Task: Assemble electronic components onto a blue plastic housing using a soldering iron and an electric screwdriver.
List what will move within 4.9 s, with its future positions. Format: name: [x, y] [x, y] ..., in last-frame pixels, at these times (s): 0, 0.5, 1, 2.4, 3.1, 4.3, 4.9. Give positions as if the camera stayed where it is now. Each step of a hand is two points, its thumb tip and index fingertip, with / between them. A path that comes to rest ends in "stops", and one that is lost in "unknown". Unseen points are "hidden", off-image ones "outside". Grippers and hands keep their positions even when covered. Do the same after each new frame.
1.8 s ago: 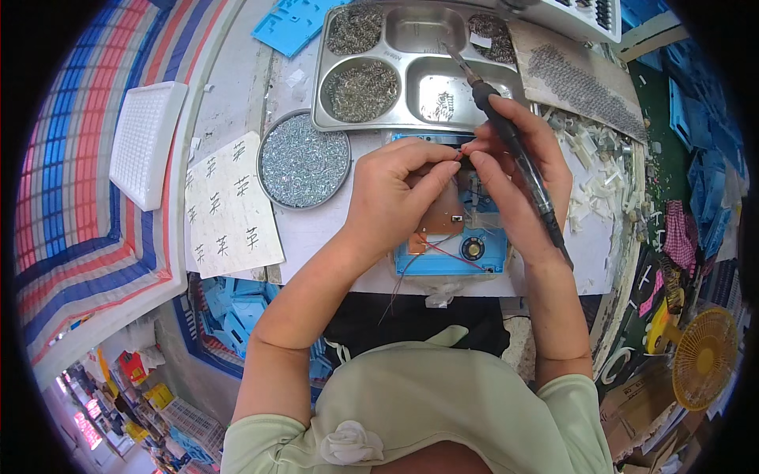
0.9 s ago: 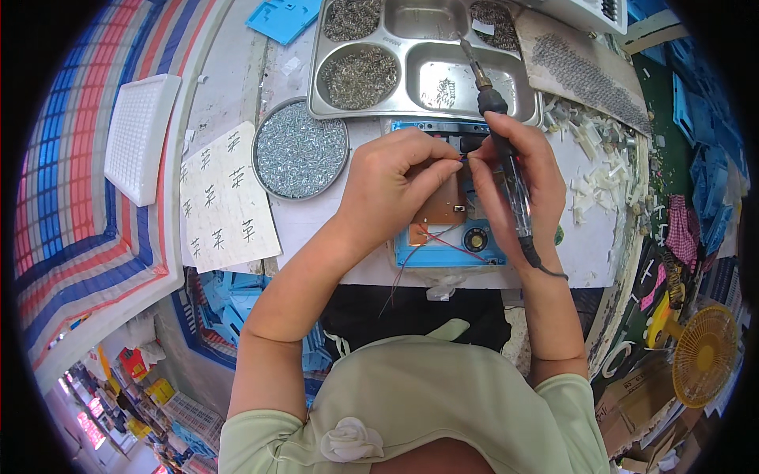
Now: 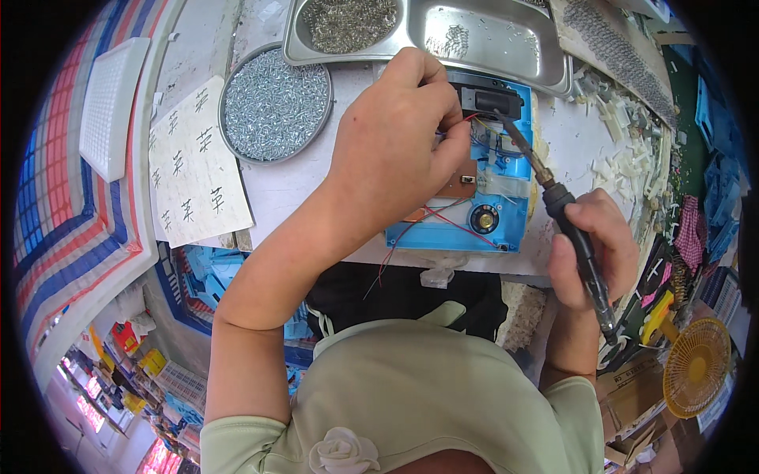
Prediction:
black soldering iron: [567, 220] [552, 214] [547, 214] [520, 139] [560, 208] [561, 209] [590, 234]
right hand: [551, 234]/[572, 205] [537, 225]/[553, 203] [531, 222]/[540, 210] [486, 175]/[506, 130] [545, 213]/[559, 194] [546, 216]/[563, 195] [578, 242]/[600, 220]

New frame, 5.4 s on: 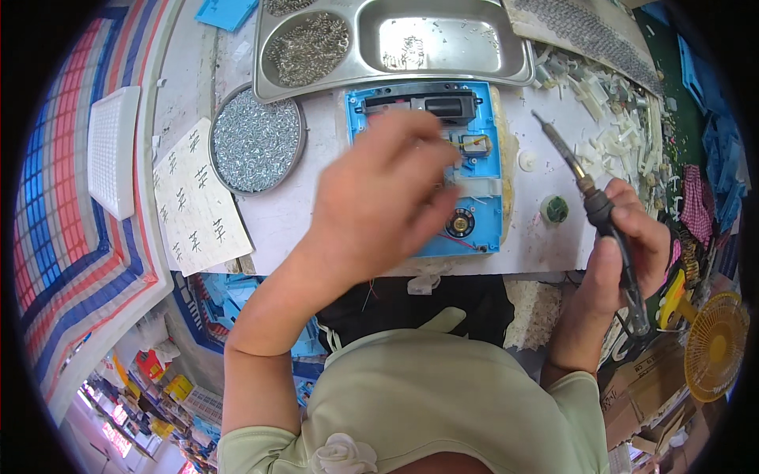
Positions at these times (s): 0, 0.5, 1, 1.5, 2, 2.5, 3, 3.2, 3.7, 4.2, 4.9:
black soldering iron: [602, 219] [512, 138] [517, 141] [593, 262] [550, 264] [560, 267] [548, 267] [560, 269] [543, 267] [537, 271] [565, 274]
thin white wire pair: [445, 192] [473, 171] [473, 171] [459, 206] stops
left hand: [444, 183]/[446, 161] [454, 178]/[452, 170] [452, 177]/[450, 172] [441, 209]/[447, 200] [440, 206]/[446, 197] [439, 206]/[446, 197] [442, 208]/[446, 200] [442, 209]/[450, 202] stops
right hand: [596, 245]/[621, 209] [484, 174]/[491, 122] [487, 168]/[496, 119] [588, 277]/[602, 241] [540, 273]/[546, 250] [548, 275]/[559, 253] [541, 276]/[547, 253] [552, 280]/[562, 257] [532, 278]/[546, 254] [528, 277]/[530, 260] [554, 281]/[564, 263]

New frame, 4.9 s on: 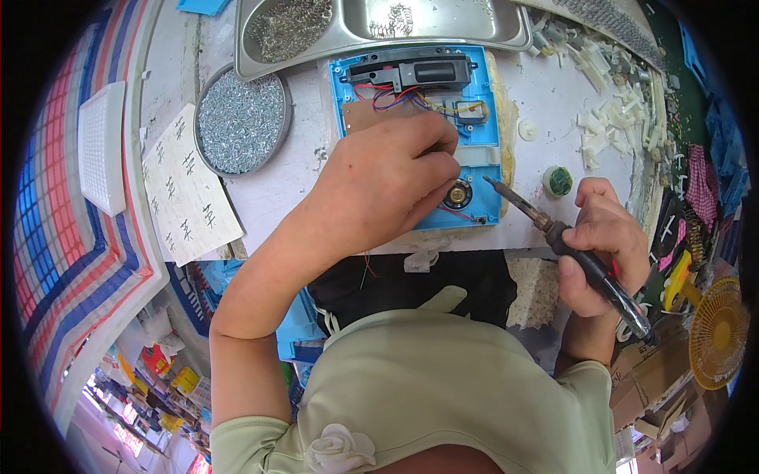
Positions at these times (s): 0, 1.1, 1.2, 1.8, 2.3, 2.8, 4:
black soldering iron: [572, 249] [540, 258] [552, 263] [700, 330] [696, 269] hidden hidden
left hand: [436, 184]/[450, 172] [435, 187]/[440, 181] [435, 187]/[439, 183] [422, 183]/[436, 175] [410, 184]/[445, 157] [420, 169]/[441, 143] [449, 152]/[466, 120]
right hand: [560, 257]/[571, 236] [532, 253]/[533, 243] [538, 264]/[547, 250] [701, 337]/[706, 329] [696, 277]/[698, 271] [531, 148]/[544, 143] [485, 111]/[508, 125]

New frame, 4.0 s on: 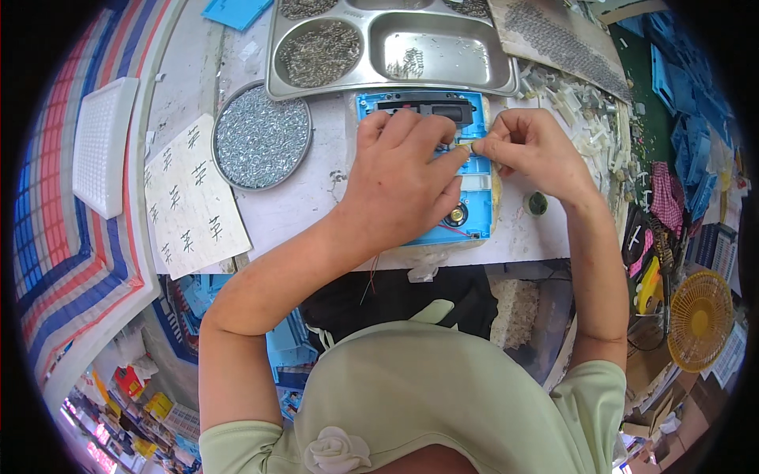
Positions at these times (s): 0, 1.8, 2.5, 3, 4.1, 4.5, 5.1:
blue plastic housing cover: hidden [676, 105] [438, 161] [427, 163] stops
left hand: [447, 179]/[463, 153] [460, 137]/[477, 83] [420, 200]/[363, 111] [392, 215]/[356, 153] [266, 153]/[265, 152] [254, 139]/[247, 145] [308, 143]/[299, 150]
right hand: [476, 145]/[494, 158] [703, 157]/[697, 133] [494, 222]/[512, 169] [486, 214]/[482, 158] [289, 124]/[291, 121] [301, 90]/[311, 84] [474, 94]/[475, 88]

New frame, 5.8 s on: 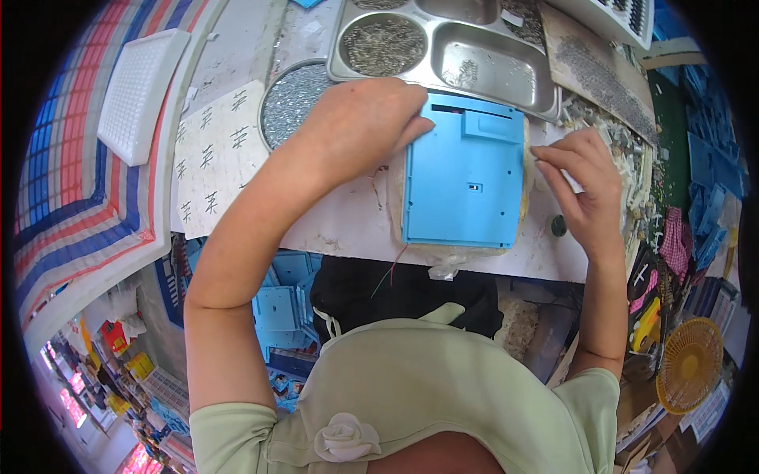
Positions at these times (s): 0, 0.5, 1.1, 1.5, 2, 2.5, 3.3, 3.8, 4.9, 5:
gray electric screwdriver: hidden hidden hidden hidden hidden [574, 44] [637, 231] [654, 254] [613, 335] [612, 335]
left hand: [420, 120]/[399, 112] [485, 212]/[477, 201] [493, 212]/[490, 204] [485, 220]/[492, 213] [484, 222]/[493, 211] [456, 217]/[451, 210] [449, 212]/[445, 200] [313, 106]/[307, 105] [459, 212]/[451, 207] [457, 211]/[448, 207]
right hand: [540, 165]/[538, 150] [520, 184]/[513, 163] [556, 196]/[556, 178] [551, 204]/[552, 187] [616, 113]/[635, 76] unknown

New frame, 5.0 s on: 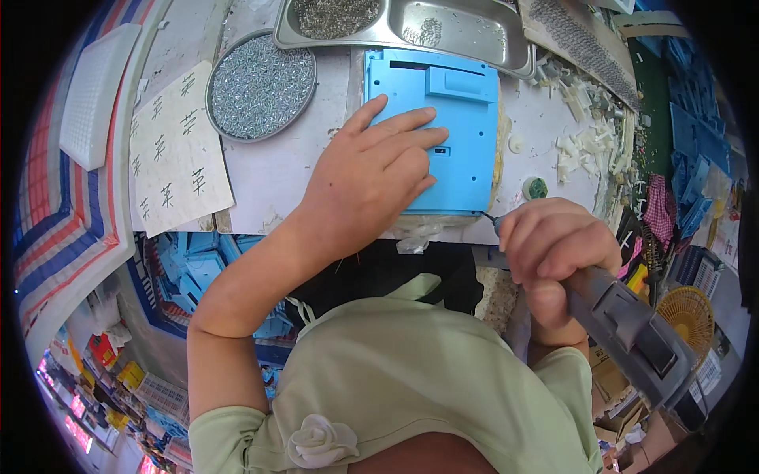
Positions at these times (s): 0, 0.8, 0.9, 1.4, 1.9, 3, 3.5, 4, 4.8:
gray electric screwdriver: [605, 308] [602, 259] [610, 243] [652, 134] [600, 2] outside outside outside [466, 139]
left hand: [425, 178]/[415, 173] [425, 186]/[421, 171] [424, 183]/[422, 171] [421, 192]/[417, 181] [428, 190]/[423, 177] [401, 162]/[396, 154] [405, 164]/[394, 168] [405, 157]/[396, 156] [365, 160]/[355, 140]
right hand: [518, 294]/[551, 267] [492, 240]/[531, 225] [507, 242]/[541, 221] [578, 141]/[589, 139] [547, 5]/[547, 8] outside outside [362, 12]/[384, 9] [441, 173]/[410, 102]

